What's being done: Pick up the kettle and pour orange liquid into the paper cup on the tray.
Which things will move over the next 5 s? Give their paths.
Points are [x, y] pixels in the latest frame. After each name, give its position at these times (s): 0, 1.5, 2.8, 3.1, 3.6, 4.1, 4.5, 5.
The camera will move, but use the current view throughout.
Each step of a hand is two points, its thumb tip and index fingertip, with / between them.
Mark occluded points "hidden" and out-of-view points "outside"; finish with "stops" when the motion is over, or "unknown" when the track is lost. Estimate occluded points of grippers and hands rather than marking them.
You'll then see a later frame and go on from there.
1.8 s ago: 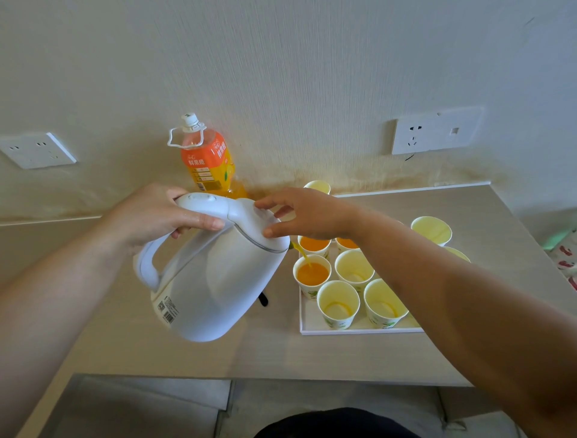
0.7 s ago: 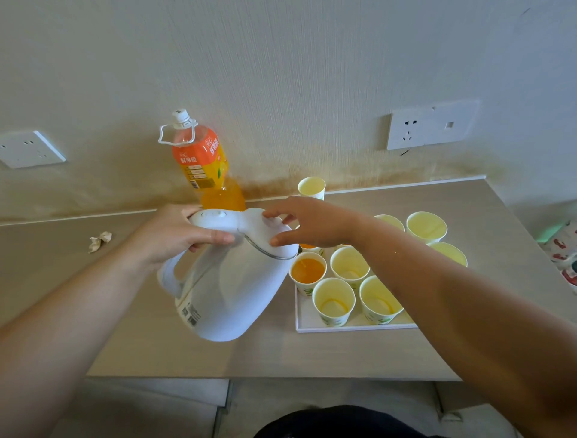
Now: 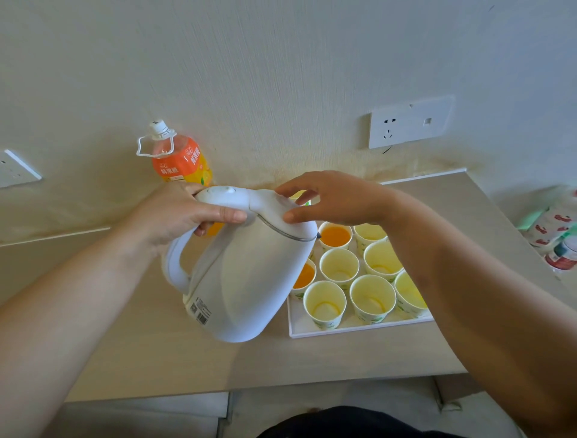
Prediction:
left hand: [249, 226]/[229, 209] [274, 228]/[245, 219] [274, 229]/[242, 226] [270, 224]/[238, 225] stops
right hand: [282, 218]/[272, 191] [300, 229]/[290, 203] stops

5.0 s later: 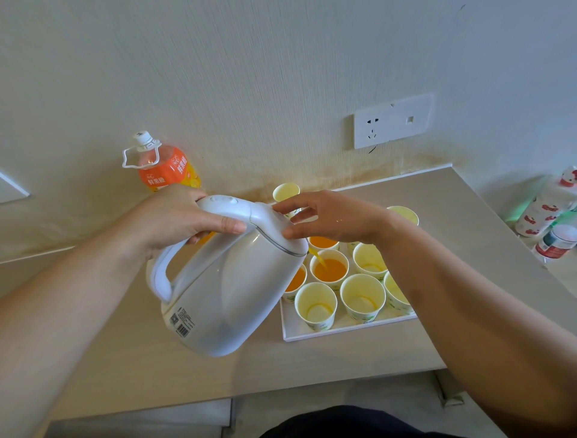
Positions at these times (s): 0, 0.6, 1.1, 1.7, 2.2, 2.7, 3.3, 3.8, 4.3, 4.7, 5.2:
white electric kettle: [232, 277] [231, 275] [233, 275] [238, 277] [244, 278] [231, 309] [223, 330] [217, 333] [208, 328] [202, 326] [196, 323]
left hand: [250, 230]/[216, 233] [250, 232]/[213, 232] [252, 229]/[219, 233] [256, 232]/[226, 235] [252, 239]/[226, 235] [232, 276]/[217, 252] [243, 284]/[219, 277] [239, 294]/[217, 278] [236, 286]/[210, 271] [223, 286]/[202, 269] [218, 286]/[189, 268]
right hand: [282, 234]/[270, 207] [282, 233]/[270, 206] [284, 234]/[272, 207] [286, 237]/[274, 209] [280, 232]/[268, 205] [272, 262]/[255, 231] [278, 297]/[268, 253] [278, 295]/[270, 252] [271, 291]/[262, 248] [265, 287]/[256, 245] [262, 287]/[253, 241]

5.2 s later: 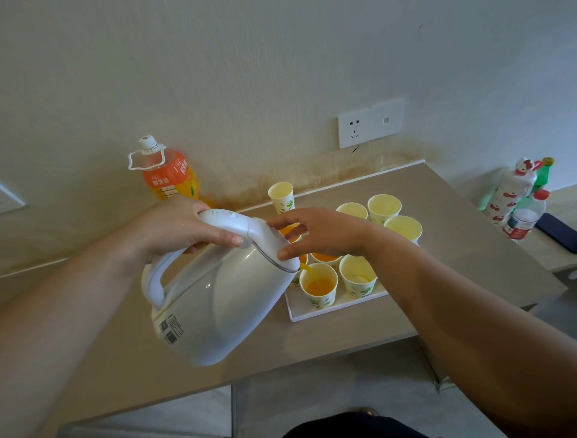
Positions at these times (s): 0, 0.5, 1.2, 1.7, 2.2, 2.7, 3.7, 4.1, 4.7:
white electric kettle: [222, 287] [220, 287] [218, 288] [218, 285] [220, 284] [219, 283] [219, 284] [221, 284] [238, 293]
left hand: [246, 244]/[213, 240] [243, 244]/[214, 238] [241, 246]/[210, 239] [242, 243]/[209, 237] [247, 245]/[213, 239] [244, 240]/[206, 237] [245, 244]/[211, 236] [248, 243]/[215, 237] [254, 254]/[224, 250]
right hand: [276, 255]/[264, 221] [275, 255]/[263, 221] [275, 257]/[263, 222] [276, 254]/[264, 220] [278, 254]/[267, 219] [276, 252]/[265, 219] [277, 255]/[266, 221] [278, 256]/[266, 222] [284, 260]/[275, 231]

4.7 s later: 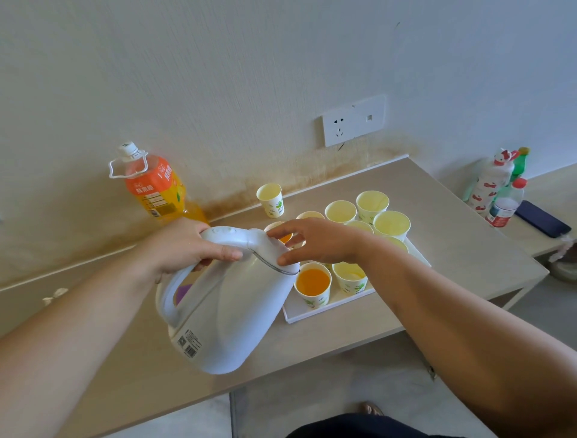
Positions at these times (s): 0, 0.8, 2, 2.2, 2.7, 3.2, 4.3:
white electric kettle: [232, 299] [272, 275] [316, 284] [315, 285] [311, 287] stops
left hand: [246, 258]/[215, 256] [298, 221]/[254, 226] [360, 220]/[295, 235] [359, 224]/[297, 234] [336, 228]/[299, 232] [346, 222]/[304, 236] [346, 222]/[296, 229]
right hand: [277, 262]/[266, 233] [318, 230]/[299, 205] [348, 236]/[324, 218] stops

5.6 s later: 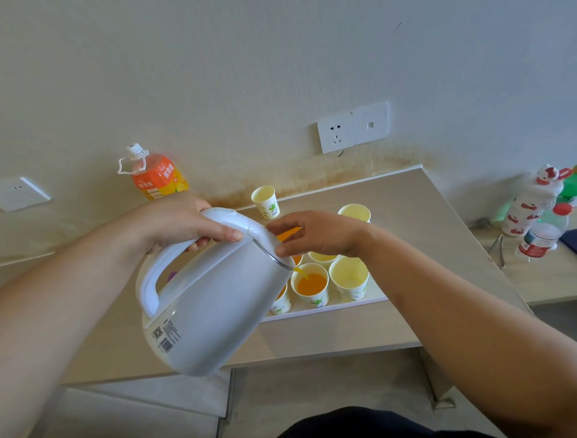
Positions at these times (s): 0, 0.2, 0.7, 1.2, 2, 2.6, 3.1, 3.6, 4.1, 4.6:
white electric kettle: [216, 293] [215, 292] [214, 292] [213, 291] [216, 292] [231, 294] [265, 280] [277, 278] [272, 277] [265, 273]
left hand: [245, 240]/[208, 243] [244, 239]/[208, 242] [246, 240]/[206, 239] [247, 241]/[209, 241] [245, 238]/[207, 240] [245, 249]/[214, 245] [287, 225]/[258, 227] [306, 218]/[283, 222] [308, 219]/[283, 222] [302, 218]/[276, 215]
right hand: [275, 251]/[264, 227] [276, 251]/[265, 227] [274, 250]/[263, 226] [273, 250]/[262, 226] [274, 251]/[262, 228] [277, 246]/[264, 225] [315, 235]/[300, 211] [334, 240]/[316, 219] [334, 242]/[313, 222] [331, 240]/[310, 220]

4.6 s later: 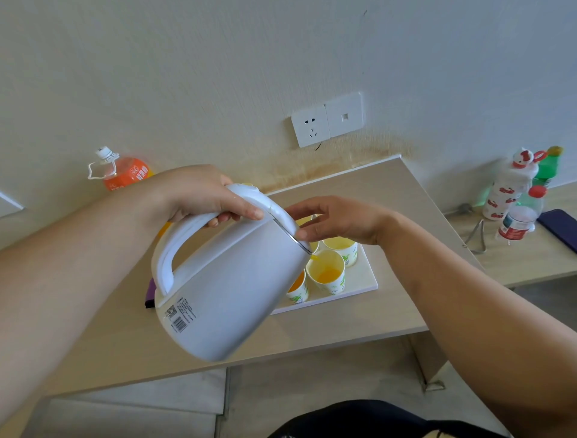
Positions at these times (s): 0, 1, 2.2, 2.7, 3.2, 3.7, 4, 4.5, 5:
white electric kettle: [232, 275] [225, 271] [222, 265] [220, 264] [219, 261] [222, 256] stops
left hand: [266, 217]/[239, 216] [265, 216]/[234, 212] [268, 213]/[234, 209] [268, 213]/[235, 207] [269, 212]/[238, 204] [273, 210]/[241, 202] stops
right hand: [298, 238]/[280, 217] [295, 238]/[278, 217] [294, 237]/[280, 214] [294, 239]/[281, 215] [292, 242]/[283, 205] stops

